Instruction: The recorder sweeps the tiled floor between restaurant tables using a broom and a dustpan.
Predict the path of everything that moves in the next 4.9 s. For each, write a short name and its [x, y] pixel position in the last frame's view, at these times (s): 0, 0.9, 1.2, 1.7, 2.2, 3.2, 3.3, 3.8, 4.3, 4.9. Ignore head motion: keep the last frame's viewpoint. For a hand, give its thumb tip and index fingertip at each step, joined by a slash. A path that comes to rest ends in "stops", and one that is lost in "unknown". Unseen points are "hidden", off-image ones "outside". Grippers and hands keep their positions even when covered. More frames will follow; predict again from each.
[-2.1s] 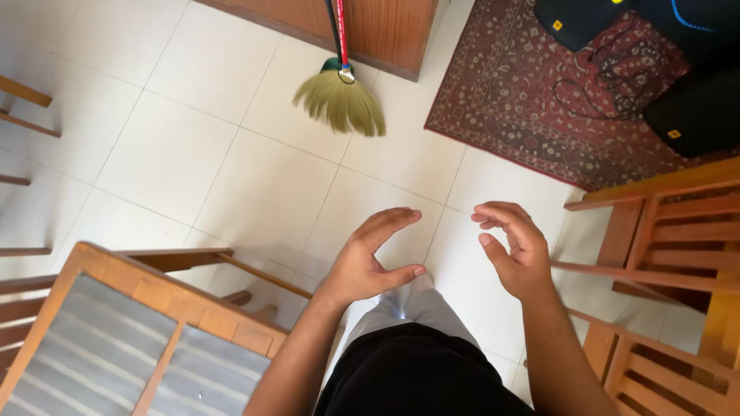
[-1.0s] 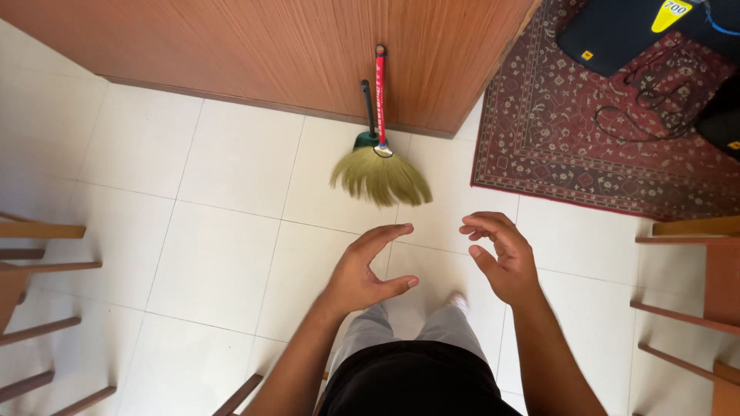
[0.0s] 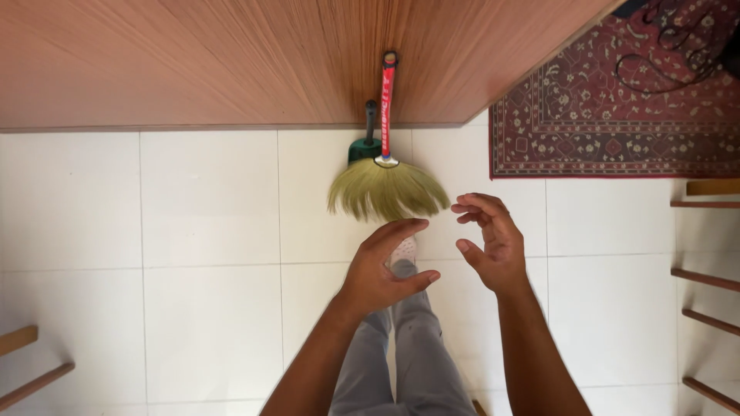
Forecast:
grass broom with red handle: [385, 148] [385, 148] [392, 154] [388, 165] [422, 190] [607, 304] [627, 303] [667, 291] [637, 247] [570, 207]
left hand: [436, 278]/[426, 222] [402, 122]/[386, 92] [413, 104]/[387, 72] [417, 127]/[408, 107] [462, 195]/[470, 166] outside/[712, 372] outside outside outside [639, 262]/[636, 248]
right hand: [456, 240]/[468, 198] [405, 124]/[412, 95] [393, 104]/[398, 83] [412, 116]/[420, 104] [468, 190]/[483, 171] outside outside outside outside [672, 283]/[651, 262]

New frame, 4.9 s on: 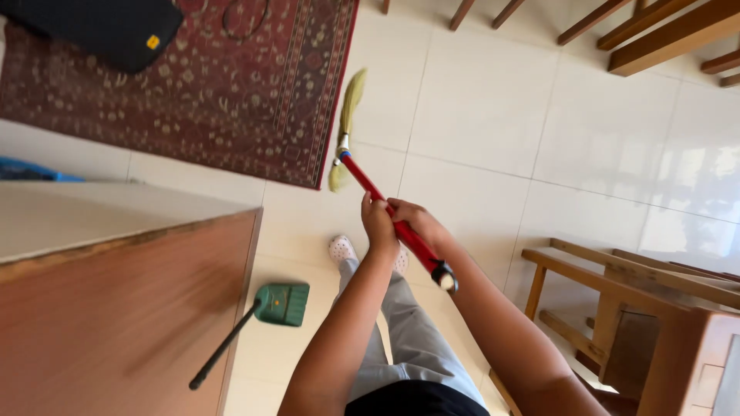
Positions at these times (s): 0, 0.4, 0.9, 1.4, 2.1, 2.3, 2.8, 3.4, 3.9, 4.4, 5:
grass broom with red handle: [348, 159] [257, 216] [345, 216] [354, 196] [371, 198] [410, 189] [322, 159] [441, 150] [347, 85] [420, 84] [353, 15]
left hand: [382, 205]/[373, 190] [312, 258]/[304, 245] [366, 245]/[371, 248] [377, 232]/[381, 225] [387, 231]/[391, 230] [399, 229]/[406, 228] [358, 193]/[358, 187] [438, 180]/[442, 183] [378, 128]/[377, 124] [421, 117]/[426, 122] [384, 63]/[382, 56]
right hand: [395, 216]/[380, 206] [321, 263]/[309, 252] [371, 242]/[367, 246] [386, 244]/[381, 236] [391, 230]/[390, 232] [408, 226]/[405, 228] [367, 198]/[358, 198] [438, 191]/[434, 194] [385, 135]/[376, 137] [426, 122]/[422, 126] [388, 69]/[381, 73]

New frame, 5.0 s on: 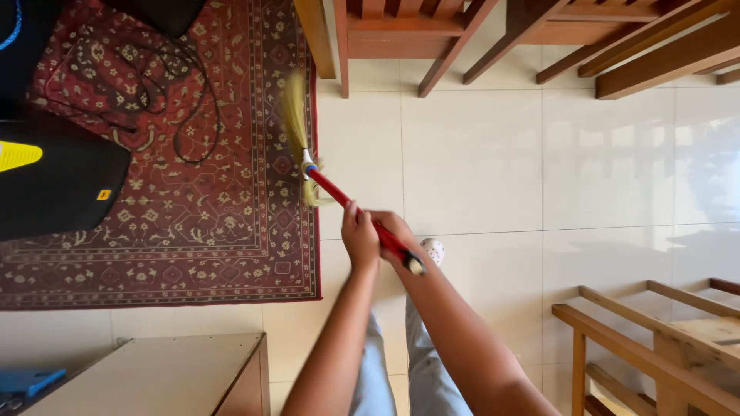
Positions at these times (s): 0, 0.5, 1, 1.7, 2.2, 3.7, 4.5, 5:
grass broom with red handle: [313, 173] [441, 178] [390, 141] [571, 141] [454, 121] [520, 140] [619, 140] [548, 106]
left hand: [361, 211]/[356, 200] [444, 213]/[449, 209] [420, 189]/[422, 183] [533, 179]/[532, 173] [468, 150]/[472, 152] [495, 149]/[494, 154] [572, 163]/[567, 167] [550, 144]/[542, 142]
right hand: [367, 211]/[360, 215] [444, 207]/[439, 212] [425, 193]/[414, 194] [546, 184]/[545, 183] [463, 157]/[457, 166] [502, 164]/[497, 164] [585, 177]/[584, 176] [575, 148]/[562, 146]

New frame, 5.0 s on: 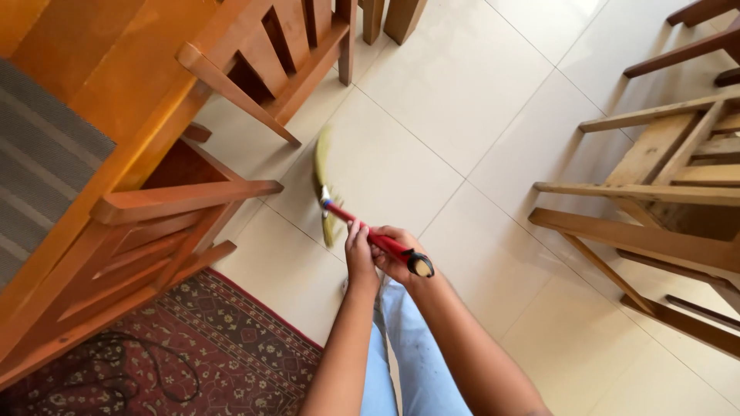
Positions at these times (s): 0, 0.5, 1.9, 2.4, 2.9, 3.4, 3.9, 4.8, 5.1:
grass broom with red handle: [331, 207] [428, 152] [498, 281] [428, 402] [476, 215] [536, 266] [481, 368] [564, 302] [561, 393]
left hand: [362, 228]/[360, 216] [421, 199]/[424, 194] [476, 316]/[475, 303] [399, 371]/[394, 375] [442, 241]/[443, 235] [498, 288]/[502, 290] [439, 350]/[441, 354] [544, 333]/[544, 328] [535, 387]/[535, 393]
right hand: [376, 225]/[368, 230] [427, 185]/[425, 183] [465, 314]/[459, 305] [408, 385]/[407, 379] [438, 240]/[434, 234] [497, 303]/[499, 293] [449, 356]/[451, 355] [531, 346]/[529, 334] [526, 400]/[525, 392]

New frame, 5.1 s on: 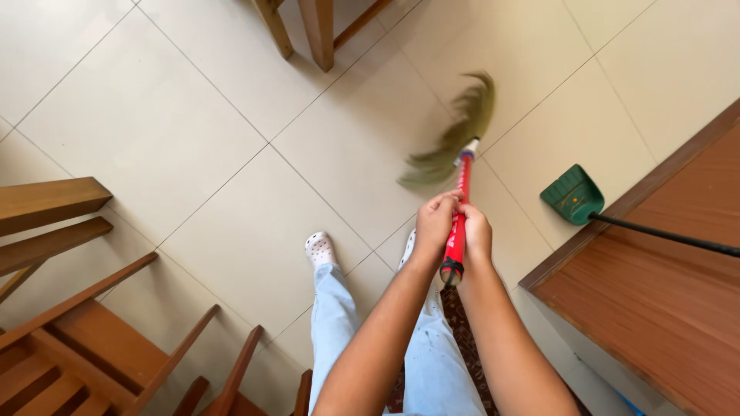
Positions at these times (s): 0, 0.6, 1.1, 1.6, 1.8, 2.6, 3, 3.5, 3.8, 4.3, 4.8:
grass broom with red handle: [467, 159] [357, 130] [353, 129] [326, 126] [264, 115] [95, 142] [152, 129] outside outside [24, 270] [46, 214]
left hand: [447, 195]/[458, 191] [377, 183]/[379, 170] [377, 169]/[376, 154] [307, 161]/[315, 153] [252, 152]/[264, 144] [135, 133]/[152, 120] [122, 136]/[132, 125] [112, 125]/[124, 119] [69, 140]/[81, 132] [76, 222]/[98, 230] [73, 219]/[84, 213]
right hand: [462, 204]/[455, 200] [374, 168]/[373, 166] [396, 172]/[388, 171] [329, 148]/[327, 153] [286, 137]/[288, 143] [146, 134]/[126, 144] [178, 108]/[164, 122] [68, 86]/[59, 106] [26, 120]/[25, 146] [63, 214]/[69, 227] [99, 203]/[111, 210]

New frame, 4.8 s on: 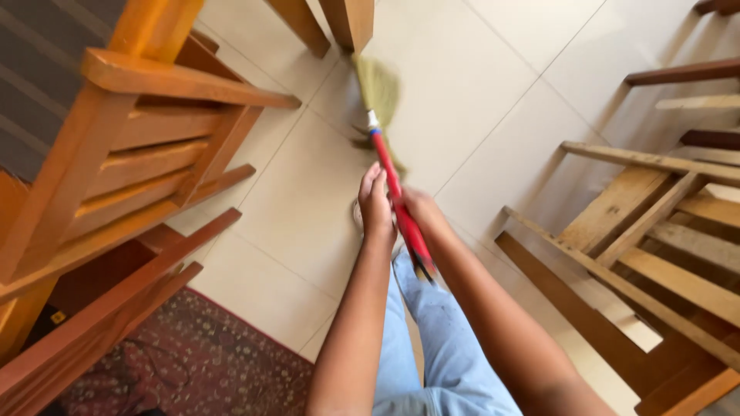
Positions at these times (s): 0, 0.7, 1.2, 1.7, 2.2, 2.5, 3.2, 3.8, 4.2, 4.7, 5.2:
grass broom with red handle: [376, 136] [363, 131] [403, 126] [350, 176] [396, 161] [485, 97] [386, 157] [514, 10] [476, 41] outside outside
left hand: [379, 169]/[378, 160] [377, 175]/[380, 167] [414, 159]/[414, 150] [406, 200]/[389, 191] [424, 216]/[426, 205] [476, 194]/[479, 183] [428, 192]/[423, 184] [520, 87]/[516, 81] [512, 90]/[514, 85] [569, 32]/[559, 31] outside
right hand: [400, 196]/[393, 202] [402, 200]/[391, 197] [427, 150]/[427, 159] [438, 216]/[418, 216] [428, 204]/[427, 199] [507, 156]/[500, 151] [429, 187]/[424, 194] [565, 102]/[541, 95] [495, 107]/[490, 103] [619, 28]/[606, 20] [536, 6]/[522, 15]

